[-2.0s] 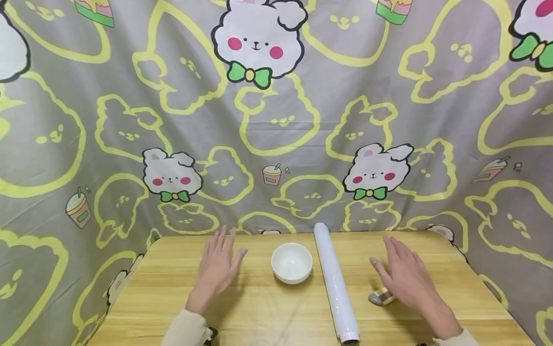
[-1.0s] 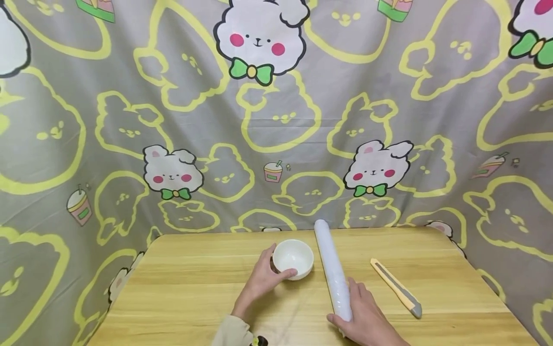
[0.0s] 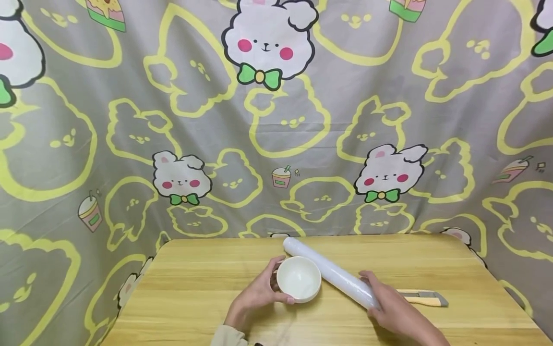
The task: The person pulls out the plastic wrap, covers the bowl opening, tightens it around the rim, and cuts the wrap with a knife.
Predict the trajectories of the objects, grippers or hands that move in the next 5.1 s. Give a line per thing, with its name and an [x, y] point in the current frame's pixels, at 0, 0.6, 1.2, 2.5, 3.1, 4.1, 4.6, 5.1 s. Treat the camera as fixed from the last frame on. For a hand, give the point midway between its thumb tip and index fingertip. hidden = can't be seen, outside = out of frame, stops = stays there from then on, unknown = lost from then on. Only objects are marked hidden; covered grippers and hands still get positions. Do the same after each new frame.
white bowl: [299, 279] [304, 279] [314, 275] stops
roll of plastic wrap: [331, 273] [317, 254] [314, 249] [317, 247] [317, 247] [316, 250] [316, 249] [315, 245]
left hand: [291, 281] [295, 279] [303, 276] [299, 248] [297, 247] [292, 241] [290, 229] [287, 215]
right hand: [364, 298] [357, 263] [351, 248] [334, 248] [335, 242] [335, 233] [334, 226] [334, 211]

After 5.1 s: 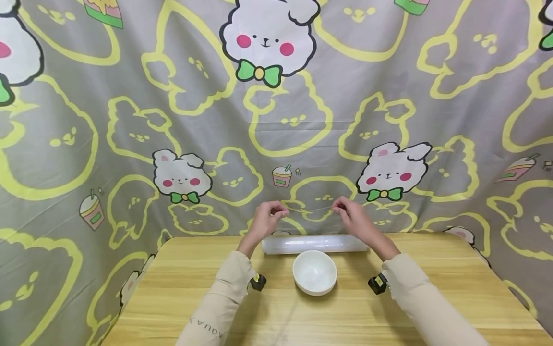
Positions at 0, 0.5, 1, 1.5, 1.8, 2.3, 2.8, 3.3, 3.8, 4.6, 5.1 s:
roll of plastic wrap: [316, 244] [317, 247] [318, 252] [318, 254] [319, 255] [320, 259] [321, 261] [321, 266] [320, 265] stops
left hand: [288, 214] [288, 203] [287, 197] [285, 190] [285, 188] [285, 202] [285, 249] [288, 301] [290, 340] outside [294, 328]
right hand: [335, 210] [338, 199] [339, 192] [338, 183] [339, 182] [346, 198] [352, 248] [359, 301] [356, 339] outside [349, 333]

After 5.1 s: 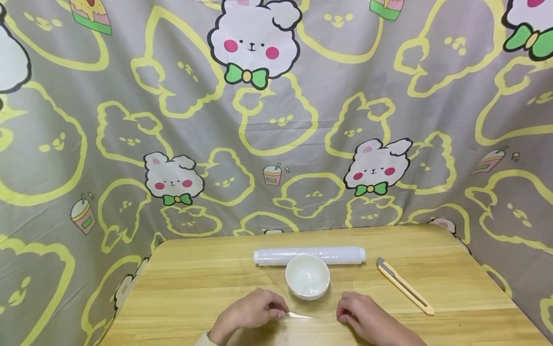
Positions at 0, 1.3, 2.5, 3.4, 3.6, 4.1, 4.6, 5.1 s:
white bowl: [308, 277] [308, 277] [308, 277] [295, 272] [294, 268] [292, 263] stops
roll of plastic wrap: [309, 255] [310, 254] [308, 255] [327, 279] [324, 281] [321, 277] [321, 275] [326, 274]
left hand: [287, 320] [285, 273] [295, 297] [286, 278] [283, 273] stops
right hand: [339, 322] [338, 269] [328, 246] [331, 280] [327, 280] [323, 267] stops

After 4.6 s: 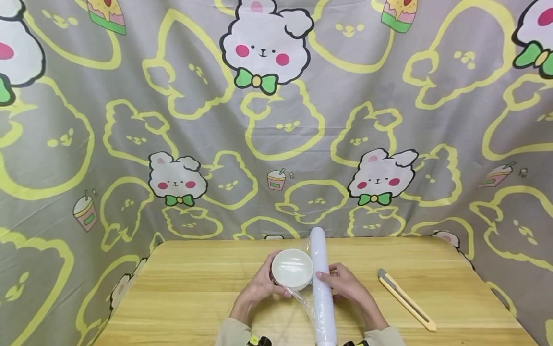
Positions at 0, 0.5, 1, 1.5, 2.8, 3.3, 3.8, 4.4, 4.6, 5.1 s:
white bowl: [292, 270] [291, 271] [284, 271] [280, 270] stops
yellow utility knife: [406, 299] [406, 299] [406, 299] [406, 299] [406, 299] [402, 286] [399, 274] [382, 252] [382, 252] [389, 255]
left hand: [287, 275] [285, 276] [278, 275] [273, 275] stops
right hand: [323, 275] [326, 272] [327, 265] [327, 267] [337, 268] unknown

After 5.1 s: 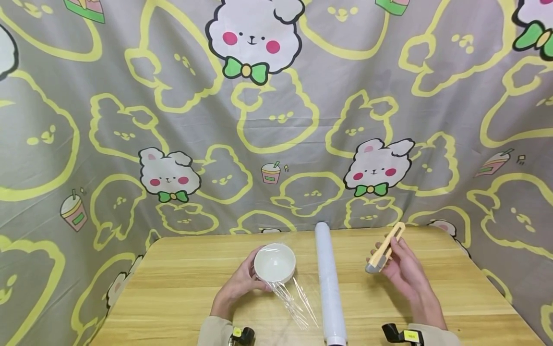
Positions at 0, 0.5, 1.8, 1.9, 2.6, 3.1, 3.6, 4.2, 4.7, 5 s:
yellow utility knife: [385, 247] [378, 252] [372, 250] [371, 250] [364, 244] [326, 236] [325, 240] [323, 238] [320, 235] [320, 234]
left hand: [268, 269] [268, 269] [269, 269] [269, 269] [268, 250] [301, 234] [308, 229] [305, 233] stops
right hand: [391, 236] [377, 242] [372, 242] [373, 242] [364, 234] [328, 233] [327, 237] [325, 235] stops

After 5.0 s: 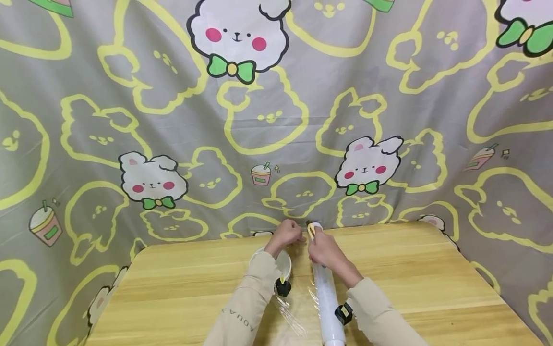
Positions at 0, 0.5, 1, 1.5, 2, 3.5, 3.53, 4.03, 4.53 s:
yellow utility knife: [313, 235] [312, 236] [311, 237] [313, 243] [314, 244] [316, 268] [316, 268] [317, 283] [318, 298]
right hand: [315, 234] [315, 237] [317, 243] [318, 249] [319, 248] [320, 274] [320, 275] [321, 286] [324, 303]

